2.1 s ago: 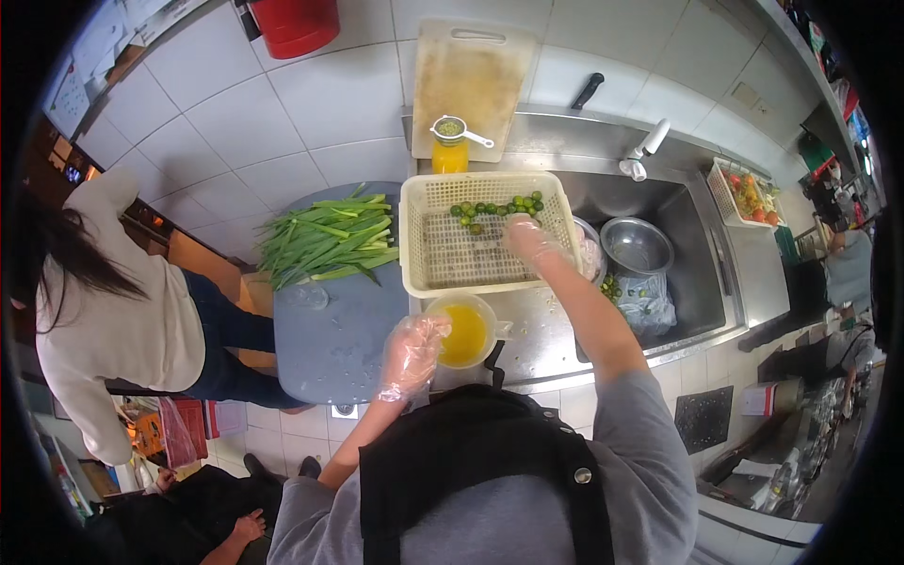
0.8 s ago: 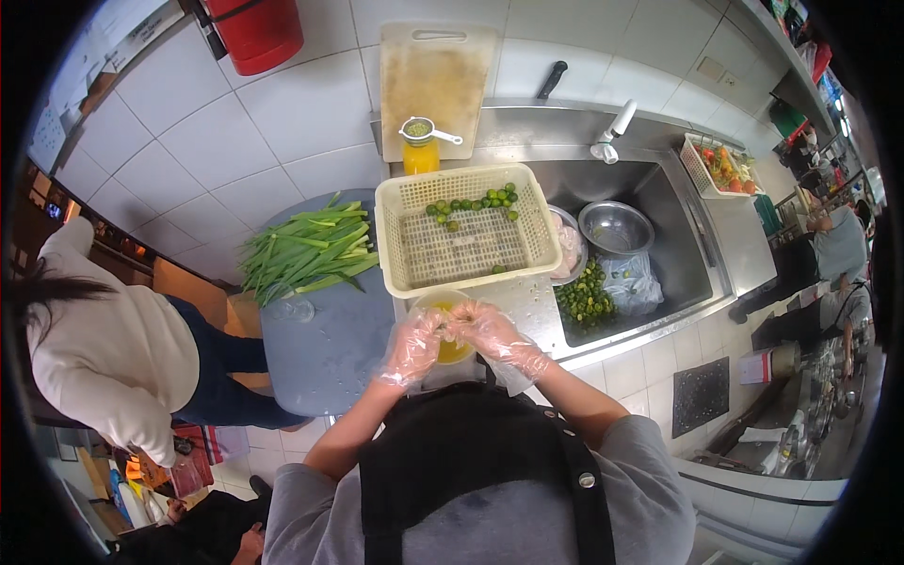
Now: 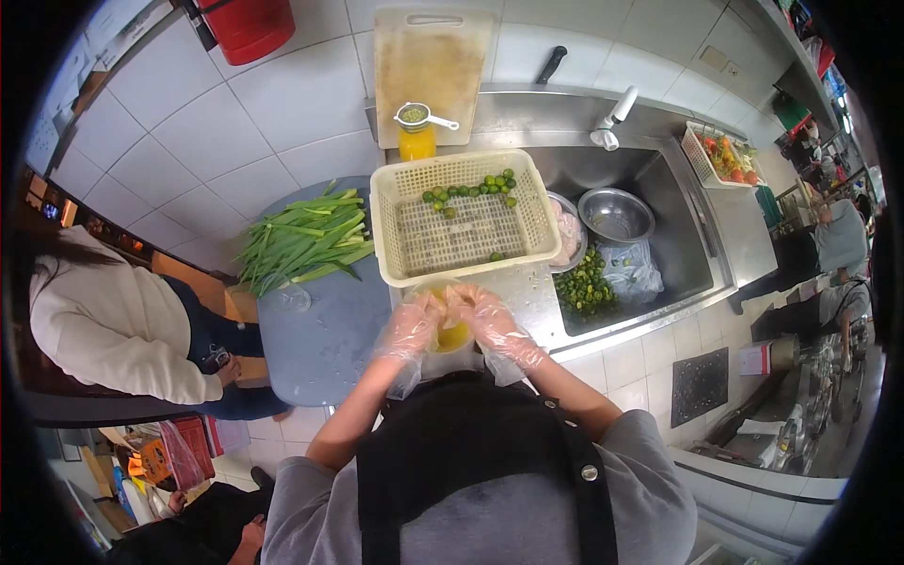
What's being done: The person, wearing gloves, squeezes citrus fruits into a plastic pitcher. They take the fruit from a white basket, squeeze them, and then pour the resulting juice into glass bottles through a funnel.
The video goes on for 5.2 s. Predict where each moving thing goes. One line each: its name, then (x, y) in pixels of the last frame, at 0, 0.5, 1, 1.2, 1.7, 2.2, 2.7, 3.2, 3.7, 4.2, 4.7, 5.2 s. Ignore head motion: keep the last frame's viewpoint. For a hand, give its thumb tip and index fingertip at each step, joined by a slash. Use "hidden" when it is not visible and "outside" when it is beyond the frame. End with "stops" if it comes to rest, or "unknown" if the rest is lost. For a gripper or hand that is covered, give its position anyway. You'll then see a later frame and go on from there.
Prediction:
small green citrus fruit: (496, 257) (496, 257) (496, 257) (496, 257) (496, 257) (496, 257) (496, 257) (490, 247) (434, 312) (431, 315) (435, 306) hidden
left hand: (438, 304)/(434, 301) (457, 326)/(450, 316) (455, 324)/(458, 311) (449, 314)/(451, 299) (432, 324)/(435, 317) (425, 312)/(428, 310) (429, 311)/(427, 303) (434, 326)/(439, 315) (429, 323)/(431, 314) (427, 319)/(428, 313) (419, 297)/(417, 290) (433, 202)/(438, 198)
right hand: (452, 293)/(449, 293) (447, 303)/(438, 298) (541, 274)/(541, 260) (463, 301)/(462, 314) (441, 313)/(445, 315) (436, 308)/(434, 308) (545, 277)/(547, 265) (481, 248)/(490, 243) (440, 310)/(442, 312) (438, 306)/(437, 308) (446, 315)/(446, 309) (436, 311)/(436, 304)

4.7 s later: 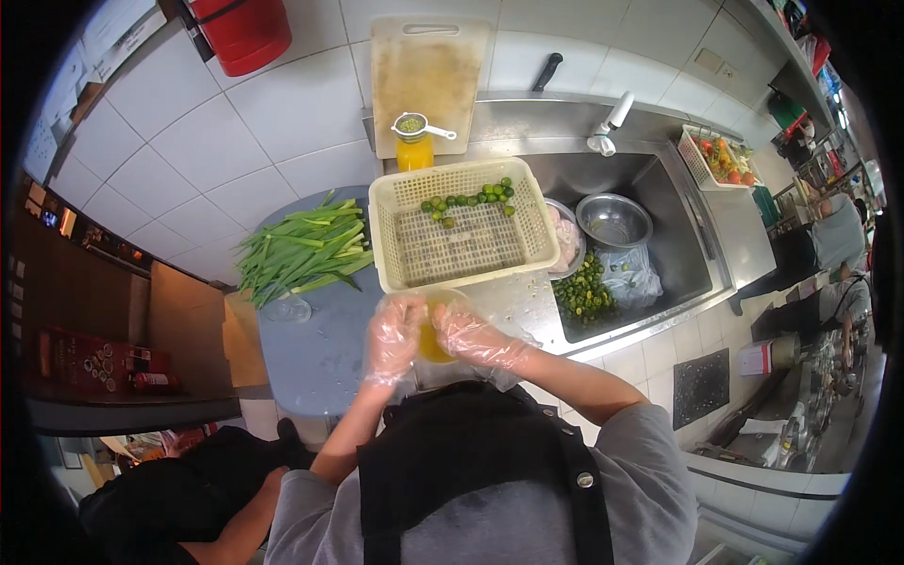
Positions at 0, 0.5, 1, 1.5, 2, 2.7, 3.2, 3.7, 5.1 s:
small green citrus fruit: (427, 206) (437, 205) (437, 209) (437, 252) (446, 309) (438, 311) (437, 310) hidden hidden
left hand: (420, 306)/(418, 300) (433, 211)/(437, 207) (436, 214)/(441, 210) (435, 266)/(439, 238) (441, 313)/(448, 297) (427, 313)/(436, 304) (426, 310)/(433, 302) (432, 314)/(439, 310) (437, 314)/(440, 307)
right hand: (446, 324)/(446, 317) (436, 320)/(436, 313) (422, 329)/(422, 325) (561, 279)/(559, 266) (451, 305)/(443, 303) (437, 313)/(426, 303) (445, 329)/(446, 326) (452, 329)/(453, 320) (446, 318)/(451, 310)

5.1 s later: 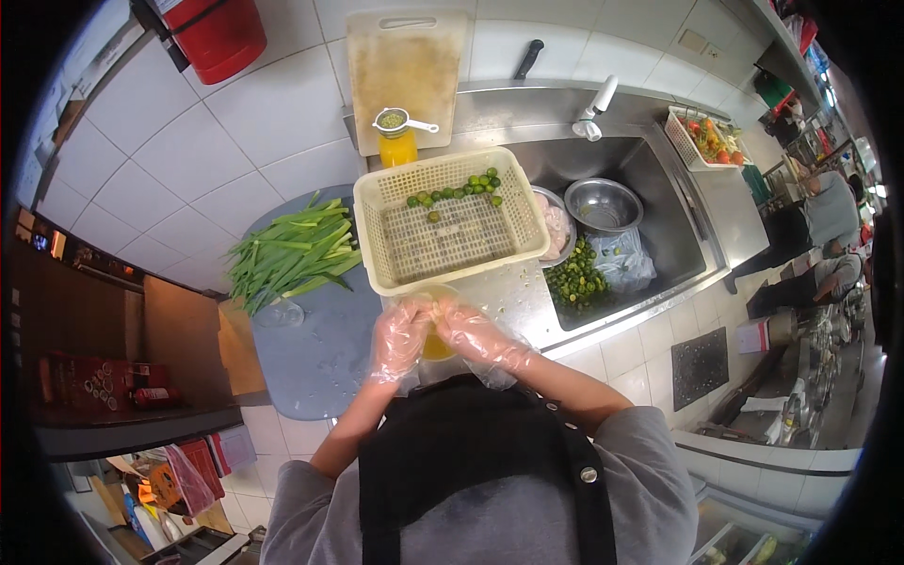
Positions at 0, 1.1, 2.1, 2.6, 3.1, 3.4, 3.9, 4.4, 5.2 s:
left hand: (425, 312)/(428, 304) (406, 312)/(403, 297) (349, 334)/(346, 322) (378, 327)/(372, 308) (412, 302)/(413, 284) (419, 306)/(426, 301) (419, 311)/(421, 305) (423, 309)/(424, 308) (418, 339)/(420, 329)
right hand: (434, 315)/(439, 307) (481, 237)/(475, 248) (510, 170)/(507, 159) (428, 201)/(430, 199) (434, 283)/(426, 272) (435, 305)/(427, 294) (435, 305)/(433, 299) (444, 311)/(436, 305) (412, 203)/(414, 194)

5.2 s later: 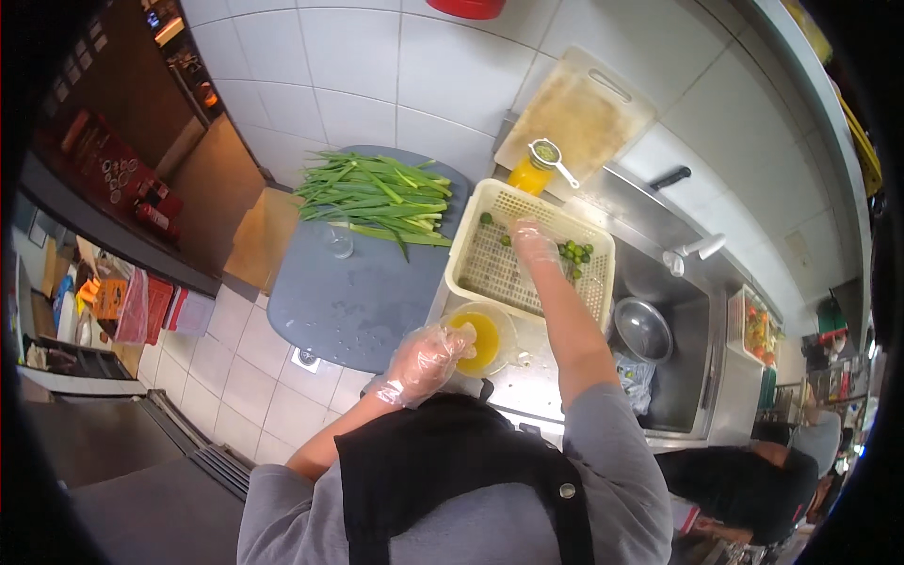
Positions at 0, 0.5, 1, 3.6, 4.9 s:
small yellow-green citrus fruit: (514, 223) (522, 289) (481, 324) hidden hidden
left hand: (461, 345)/(468, 337) (459, 319)/(466, 310) (474, 328)/(478, 319) (462, 321)/(464, 313) (474, 325)/(473, 326)
right hand: (513, 228)/(518, 221) (510, 298)/(512, 276) (480, 320)/(480, 324) (529, 258)/(538, 251) (482, 331)/(482, 319)

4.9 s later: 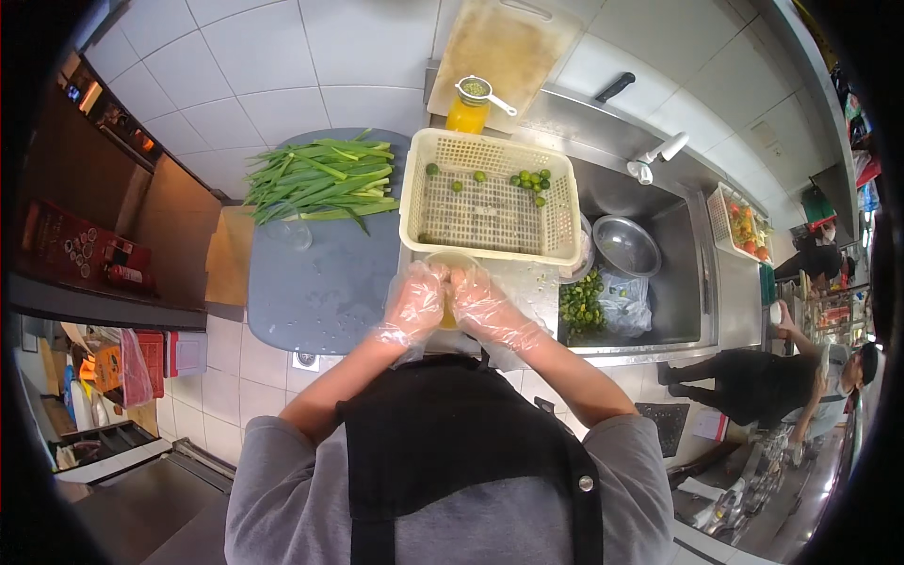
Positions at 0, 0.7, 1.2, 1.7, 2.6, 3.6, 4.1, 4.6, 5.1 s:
small green citrus fruit: (516, 181) (516, 181) (516, 181) (516, 181) (516, 181) (516, 181) (516, 181) (508, 183) (444, 267)
left hand: (442, 278)/(443, 279) (437, 278)/(439, 272) (440, 283)/(442, 279) (432, 272)/(437, 266) (440, 278)/(446, 274) (504, 302)/(523, 274) (448, 288)/(460, 274) (433, 281)/(442, 272) (443, 277)/(446, 252)
right hand: (453, 282)/(450, 271) (447, 278)/(451, 270) (449, 281)/(455, 279) (446, 283)/(442, 275) (455, 286)/(457, 277) (538, 276)/(526, 265) (527, 194)/(524, 187) (512, 185)/(511, 184) (449, 255)/(447, 260)

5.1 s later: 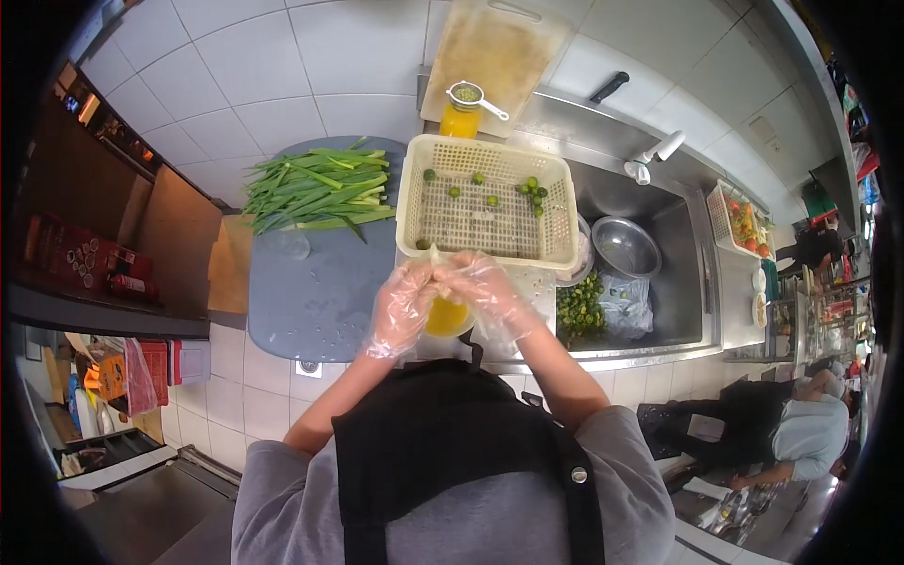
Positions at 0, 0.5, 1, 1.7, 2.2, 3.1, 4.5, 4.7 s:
small green citrus fruit: (492, 201) (492, 201) (492, 201) (492, 201) (492, 201) (482, 203) (447, 287) (445, 280)
left hand: (435, 285)/(438, 260) (436, 288)/(440, 279) (429, 282)/(436, 274) (436, 284)/(437, 269) (431, 285)/(431, 286) (420, 296)/(425, 276) (438, 289)/(439, 282) (436, 290)/(438, 281)
right hand: (441, 263)/(440, 267) (441, 293)/(445, 287) (438, 288)/(438, 276) (458, 286)/(454, 275) (442, 295)/(442, 290) (467, 204)/(471, 198) (445, 284)/(442, 279) (446, 286)/(446, 278)

